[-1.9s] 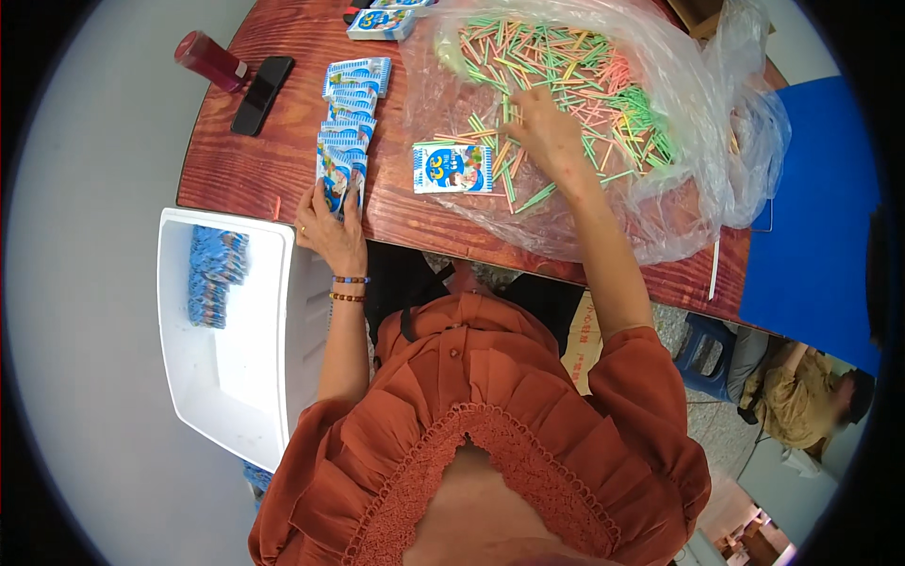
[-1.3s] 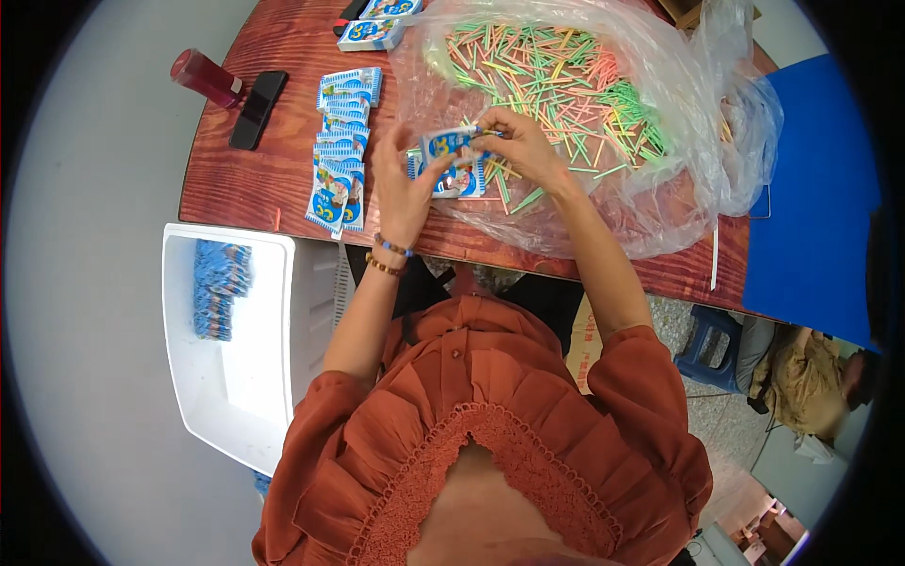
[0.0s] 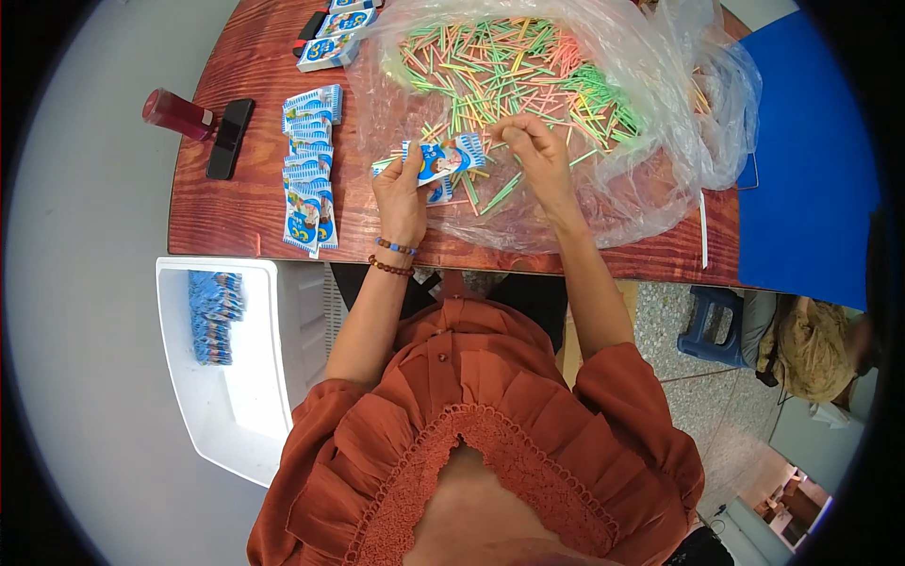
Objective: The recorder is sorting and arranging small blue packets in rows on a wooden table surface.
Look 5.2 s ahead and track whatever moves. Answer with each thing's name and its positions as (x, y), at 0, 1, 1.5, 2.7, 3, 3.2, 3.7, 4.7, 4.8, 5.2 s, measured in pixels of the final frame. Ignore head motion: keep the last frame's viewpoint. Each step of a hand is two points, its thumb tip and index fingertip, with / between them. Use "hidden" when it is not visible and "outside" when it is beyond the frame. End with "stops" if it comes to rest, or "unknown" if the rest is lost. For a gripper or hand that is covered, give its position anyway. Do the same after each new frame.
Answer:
blue candy packet: (441, 157) (439, 166) (437, 164) (431, 151) (426, 152) (417, 141) (349, 162) (308, 225) stops
blue candy packet: (437, 191) (437, 191) (437, 191) (437, 191) (437, 191) (437, 191) (437, 191) (415, 164) (409, 160) (423, 163)
bunch of green candy sticks: hidden hidden (605, 98) (483, 126) (458, 127) hidden hidden hidden hidden hidden
left hand: (415, 146)/(429, 156) (411, 156)/(425, 170) (408, 155)/(426, 166) (396, 150)/(420, 156) (393, 146)/(417, 149) (390, 141)/(411, 132) (338, 179)/(337, 167) (351, 200)/(322, 187) (388, 171)/(366, 158) (408, 152)/(412, 150)
right hand: (498, 141)/(492, 142) (614, 97)/(610, 87) (611, 97)/(607, 86) (482, 120)/(469, 107) (457, 122)/(447, 101) (446, 107)/(431, 84) (369, 157)/(366, 156) (430, 150)/(441, 143) (428, 151)/(432, 144) (441, 154)/(443, 155)

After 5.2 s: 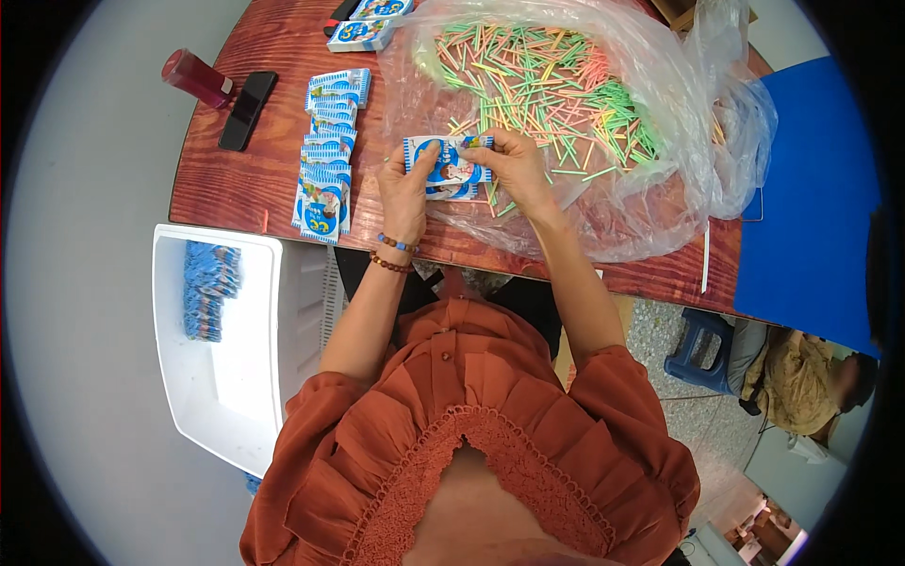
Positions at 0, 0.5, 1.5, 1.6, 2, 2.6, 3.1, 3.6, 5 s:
blue candy packet: (448, 158) (453, 156) (472, 159) (469, 160) (464, 158) (463, 152) (457, 149) (447, 152) hidden
bunch of green candy sticks: hidden hidden (607, 94) (607, 94) (615, 100) (609, 70) (519, 109) (497, 126) hidden
left hand: (432, 146)/(436, 145) (423, 140)/(437, 151) (439, 144)/(454, 159) (436, 144)/(451, 157) (431, 144)/(448, 154) (430, 141)/(449, 151) (421, 139)/(442, 149) (419, 141)/(441, 143) unknown
right hand: (465, 153)/(467, 154) (497, 148)/(491, 140) (620, 120)/(615, 103) (618, 121)/(615, 106) (622, 113)/(619, 104) (597, 80)/(588, 81) (501, 112)/(483, 113) (483, 128)/(471, 108) (506, 178)/(498, 167)

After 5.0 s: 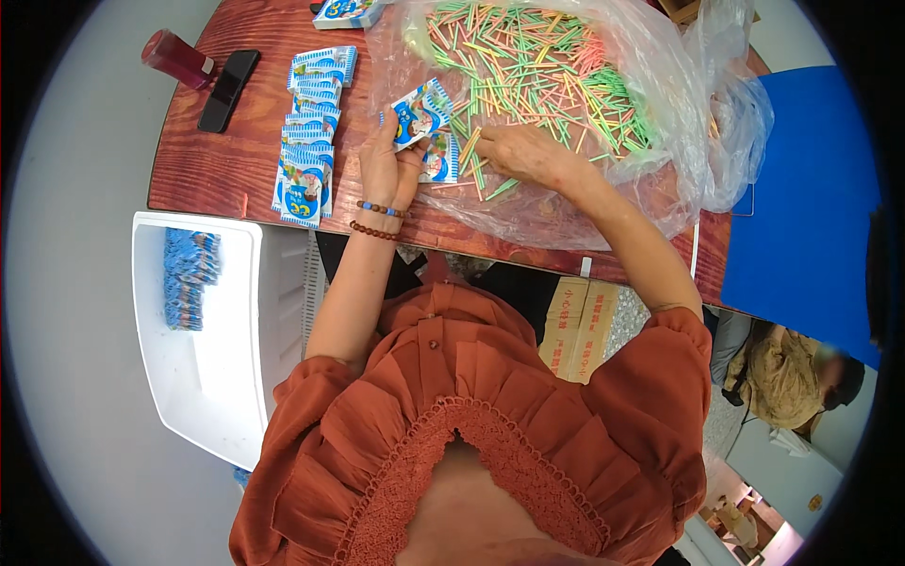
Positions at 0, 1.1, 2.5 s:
blue candy packet: hidden (417, 111) (302, 193)
yellow candy stick: (472, 143) (456, 85) hidden
right hand: (495, 160)/(488, 149) (447, 99)/(454, 91) (318, 173)/(320, 179)

